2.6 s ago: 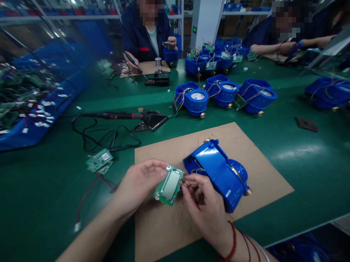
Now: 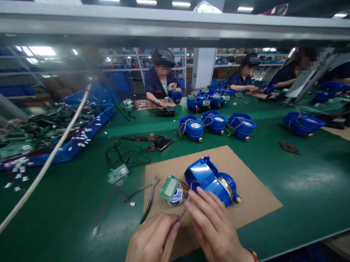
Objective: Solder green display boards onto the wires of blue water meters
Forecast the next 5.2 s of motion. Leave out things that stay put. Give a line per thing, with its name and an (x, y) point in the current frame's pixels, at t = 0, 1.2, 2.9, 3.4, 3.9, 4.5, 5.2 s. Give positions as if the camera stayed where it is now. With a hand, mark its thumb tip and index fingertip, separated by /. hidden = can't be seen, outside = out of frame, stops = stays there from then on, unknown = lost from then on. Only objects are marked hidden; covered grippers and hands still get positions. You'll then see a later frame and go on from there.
black and red soldering iron: (139, 138) (139, 138) (143, 140) (134, 163) (116, 205) (122, 204) (124, 202)
bunch of thin colored meter wires: (185, 204) (176, 211) (188, 195) (188, 193) stops
right hand: (200, 220)/(188, 203) (176, 224)/(173, 217) (180, 207)/(177, 209) (179, 203)/(177, 205) stops

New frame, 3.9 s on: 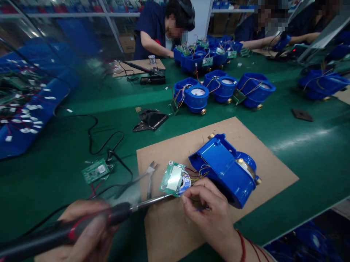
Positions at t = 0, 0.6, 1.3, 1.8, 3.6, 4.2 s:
black and red soldering iron: (93, 221) (106, 213) (108, 212) (108, 213) hidden (185, 226)
bunch of thin colored meter wires: (197, 178) (196, 178) (197, 177) (196, 178) (196, 176) (196, 187)
left hand: (107, 212)/(102, 210) (120, 204)/(114, 204) (124, 203)/(118, 203) (122, 204)/(116, 202) (165, 223)/(157, 209) (181, 206)/(187, 192)
right hand: (189, 197)/(186, 199) (187, 196)/(185, 199) (187, 196)/(186, 199) (188, 196)/(186, 200) (187, 197)/(185, 185) (189, 202)/(186, 191)

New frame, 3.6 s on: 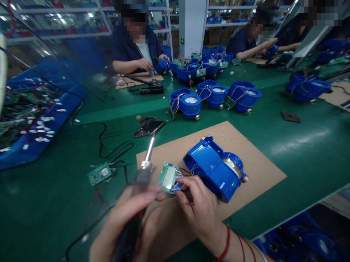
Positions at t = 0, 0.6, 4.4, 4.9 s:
black and red soldering iron: (140, 191) (161, 198) hidden hidden
bunch of thin colored meter wires: (187, 175) (186, 183) (187, 177) (187, 177)
left hand: (156, 210)/(150, 197) (173, 200)/(177, 186) unknown
right hand: (179, 192)/(177, 183) (180, 197)/(177, 187) (180, 192)/(178, 195) (180, 192)/(178, 196)

